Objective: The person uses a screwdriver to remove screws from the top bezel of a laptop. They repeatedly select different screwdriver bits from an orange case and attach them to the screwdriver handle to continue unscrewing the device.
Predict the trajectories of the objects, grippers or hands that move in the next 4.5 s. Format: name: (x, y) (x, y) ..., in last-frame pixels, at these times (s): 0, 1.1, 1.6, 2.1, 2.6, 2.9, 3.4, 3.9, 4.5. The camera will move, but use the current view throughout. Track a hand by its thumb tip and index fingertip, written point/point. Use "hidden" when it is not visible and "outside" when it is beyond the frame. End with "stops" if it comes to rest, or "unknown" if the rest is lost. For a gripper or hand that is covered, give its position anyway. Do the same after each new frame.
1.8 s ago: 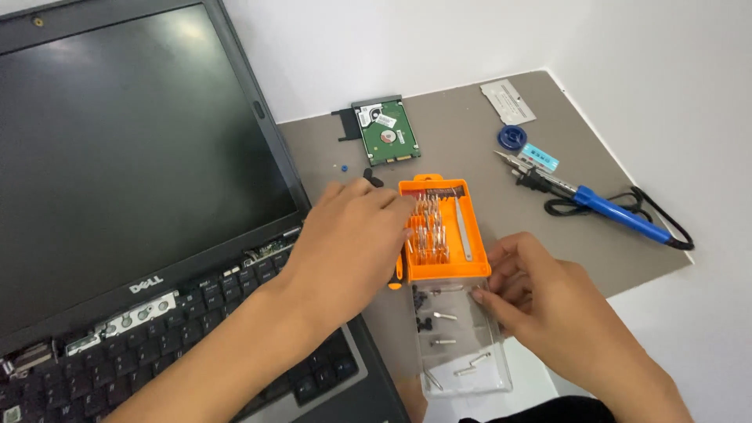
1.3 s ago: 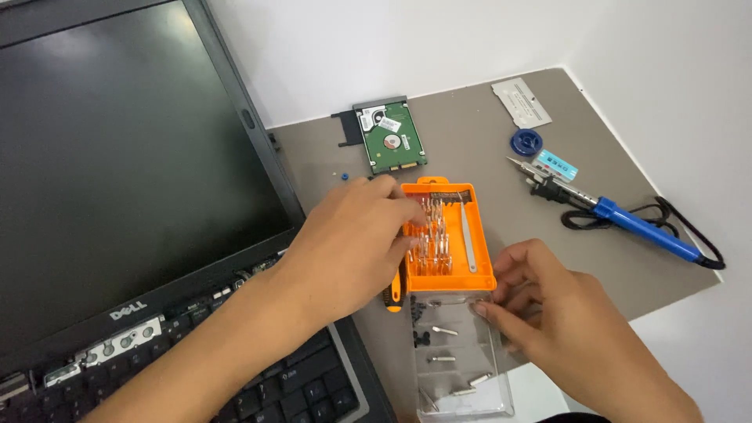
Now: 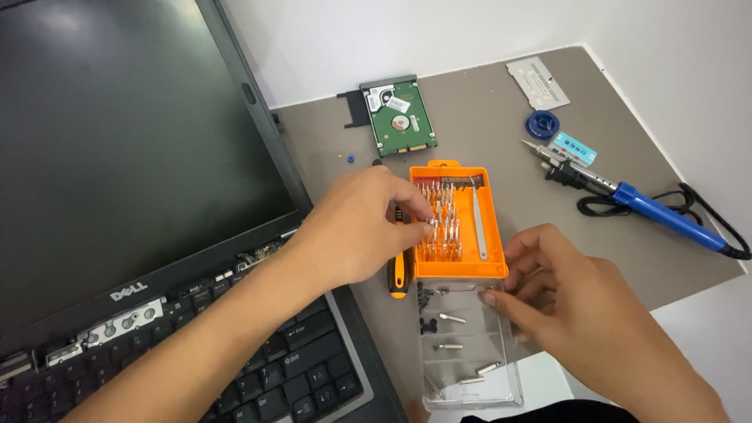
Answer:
orange and black screwdriver handle: (399, 263) (399, 263) (399, 263) (399, 263) (399, 263) (399, 263) (399, 263) (387, 237) (343, 301)
small silver screwdriver bit: (432, 221) hidden hidden hidden hidden hidden (493, 198) (503, 201) (436, 228)
left hand: (429, 226)/(432, 228) (414, 227)/(424, 241) (416, 236)/(425, 242) (411, 241)/(420, 253) (422, 225)/(426, 228) (469, 244)/(472, 258) (405, 278)/(382, 232) (389, 260)/(369, 249) (307, 337)/(365, 297)
right hand: (490, 300)/(503, 274) (504, 272)/(508, 251) (472, 260)/(465, 234) (457, 269)/(459, 238) (454, 269)/(462, 251) (464, 249)/(470, 231) (508, 205)/(504, 192) (514, 201)/(511, 189) (453, 227)/(438, 222)

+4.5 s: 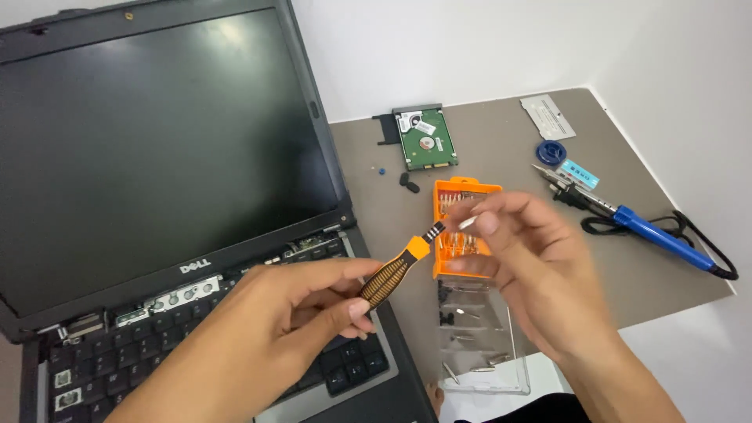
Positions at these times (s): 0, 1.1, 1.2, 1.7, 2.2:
orange and black screwdriver handle: (395, 270) (39, 257) (63, 230) (224, 214) (234, 213)
small silver screwdriver bit: (468, 222) (230, 274) (208, 288) hidden hidden
left hand: (359, 302)/(404, 277) (15, 279)/(89, 222) (60, 251)/(111, 201) (231, 219)/(241, 203) (232, 220)/(252, 201)
right hand: (482, 220)/(469, 218) (288, 259)/(287, 254) (264, 268)/(260, 254) (228, 199)/(207, 192) (240, 198)/(228, 191)

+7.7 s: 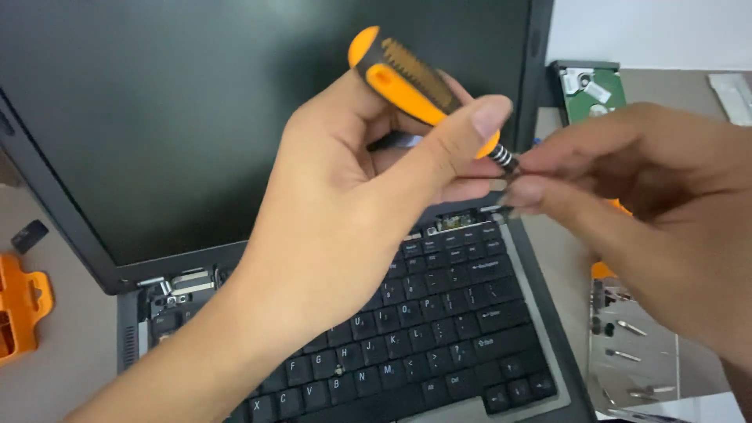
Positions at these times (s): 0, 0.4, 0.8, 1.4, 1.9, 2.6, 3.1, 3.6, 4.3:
orange and black screwdriver handle: (423, 94) (445, 109) (335, 268) (312, 264) (276, 261) (257, 270) (451, 328) (617, 163) (611, 167)
orange bit case with clear lid: (623, 300) (623, 300) (623, 300) (623, 300) outside outside stops
small silver screwdriver bit: (516, 175) outside hidden hidden hidden hidden hidden hidden hidden
right hand: (517, 194)/(528, 163) outside outside (682, 217)/(688, 194) (651, 227)/(647, 208) (682, 250)/(683, 233) outside/(725, 176) outside outside/(743, 140)

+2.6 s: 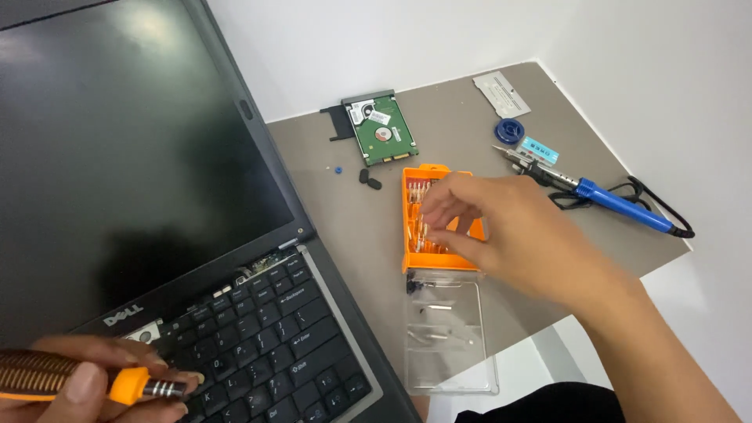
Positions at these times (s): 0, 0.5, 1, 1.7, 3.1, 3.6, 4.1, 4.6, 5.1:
orange and black screwdriver handle: (65, 378) (205, 379) (334, 191) (339, 193) (339, 191) (348, 191) (346, 190) (346, 189) (356, 176)
left hand: (108, 365)/(142, 359) (259, 375)/(285, 375) (347, 168)/(357, 191) (345, 172)/(372, 186) (346, 173)/(365, 188) (357, 173)/(376, 193) (354, 171)/(375, 199) (352, 169)/(376, 189) (407, 200)/(388, 190)
right hand: (432, 237)/(427, 224) (445, 171)/(424, 176) (414, 125)/(429, 164) (388, 87)/(387, 156) (437, 233)/(424, 238) (426, 226)/(435, 239) (424, 234)/(429, 237) (425, 234)/(429, 237) (468, 209)/(487, 191)

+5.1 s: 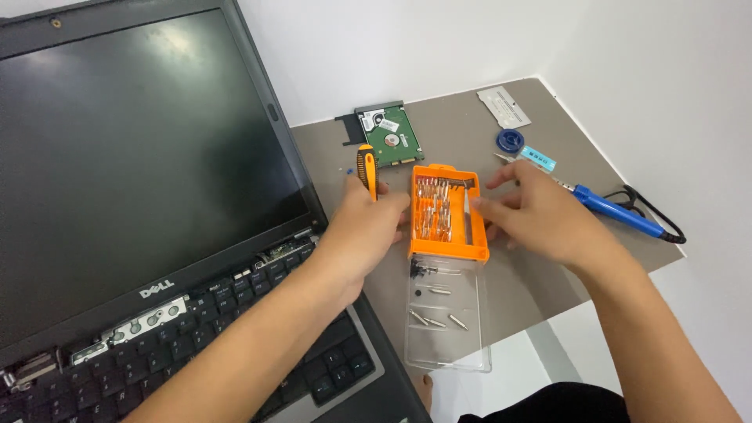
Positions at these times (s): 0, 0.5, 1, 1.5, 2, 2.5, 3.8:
orange and black screwdriver handle: (368, 174) (367, 178) (361, 208) (363, 218) (366, 206) (368, 201) (363, 217)
orange bit case with clear lid: (448, 230) (458, 224) (466, 233) (468, 255) (449, 227) (444, 232) (425, 227)
left hand: (414, 195)/(397, 188) (396, 204)/(391, 198) (395, 235)/(393, 215) (389, 247)/(390, 234) (399, 241)/(391, 220) (400, 232)/(395, 215) (391, 250)/(391, 235)
right hand: (469, 207)/(488, 193) (482, 209)/(468, 196) (495, 234)/(482, 211) (509, 258)/(498, 248) (472, 198)/(473, 170) (473, 208)/(478, 186) (415, 270)/(404, 262)

